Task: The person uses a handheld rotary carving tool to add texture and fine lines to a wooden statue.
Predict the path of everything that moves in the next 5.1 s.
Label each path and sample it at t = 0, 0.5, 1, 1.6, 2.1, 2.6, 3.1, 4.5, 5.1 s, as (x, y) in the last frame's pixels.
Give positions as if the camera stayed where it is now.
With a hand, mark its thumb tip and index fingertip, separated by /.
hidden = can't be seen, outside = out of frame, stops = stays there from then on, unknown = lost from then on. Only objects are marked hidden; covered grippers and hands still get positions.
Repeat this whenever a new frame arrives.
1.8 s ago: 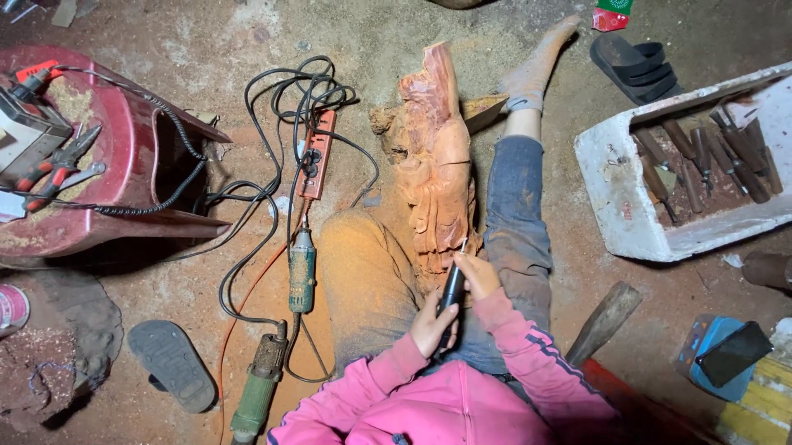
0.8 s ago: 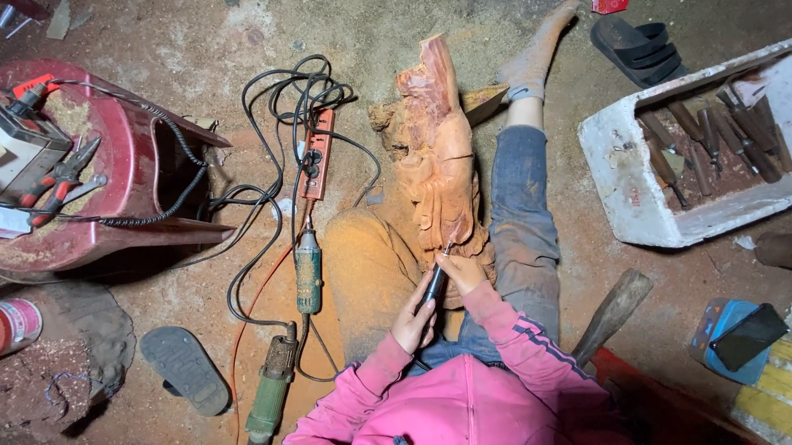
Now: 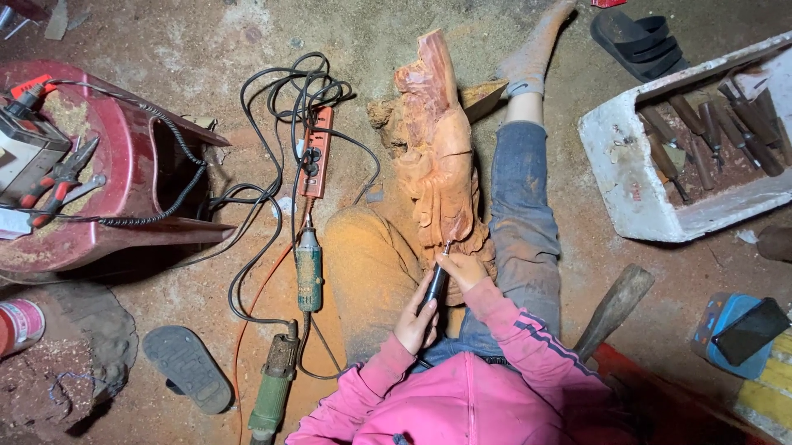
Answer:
right hand: (431, 257)/(437, 275) (442, 251)/(435, 256) (445, 253)/(437, 259) (447, 253)/(439, 260) (442, 249)/(435, 254) (445, 250)/(439, 255) (443, 246)/(435, 250) (444, 252)/(438, 258) (440, 242)/(434, 248)

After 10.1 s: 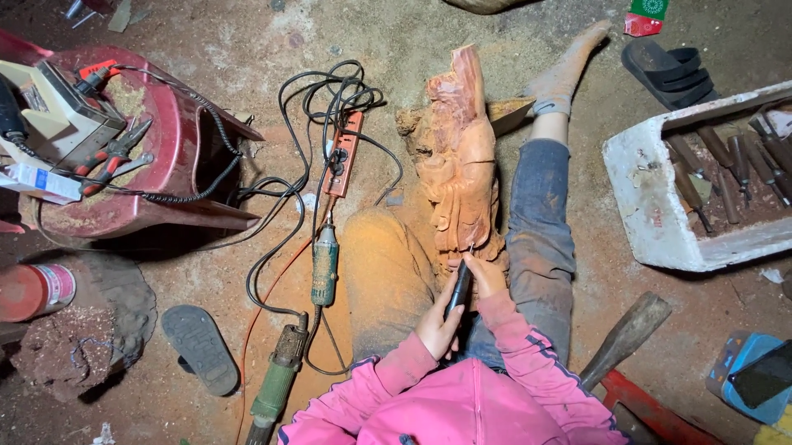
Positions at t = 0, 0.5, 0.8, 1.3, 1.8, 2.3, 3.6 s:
right hand: (467, 255)/(459, 261) (456, 257)/(450, 266) (459, 252)/(453, 261) (462, 251)/(452, 258) (456, 253)/(448, 259) (456, 255)/(449, 264) (451, 248)/(447, 264)

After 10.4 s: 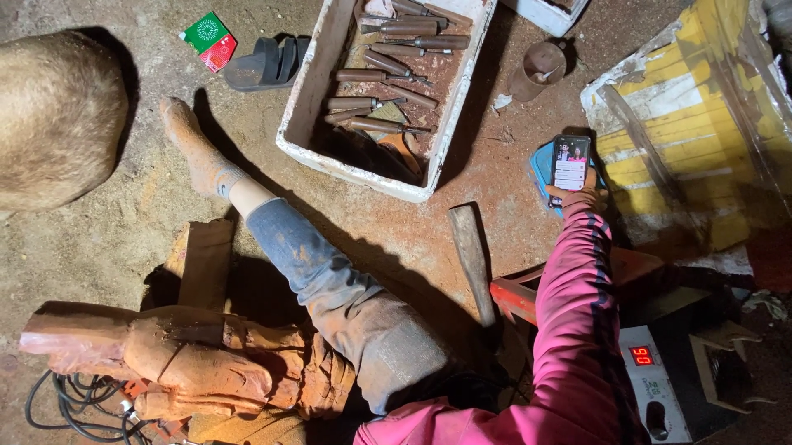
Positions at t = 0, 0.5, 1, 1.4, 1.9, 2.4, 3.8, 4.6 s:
black handheld rotary carving tool: hidden hidden outside outside (313, 415) (313, 394) (319, 396) (320, 407)
black smartphone: (570, 164) (566, 164) (559, 159) (516, 225) stops
right hand: (540, 198)/(577, 174) (540, 191)/(587, 171) (550, 162)/(571, 161) (317, 368)/(311, 361) (271, 407)/(293, 409) (262, 392)/(287, 386) (268, 394)/(294, 386) (267, 406)/(298, 394)

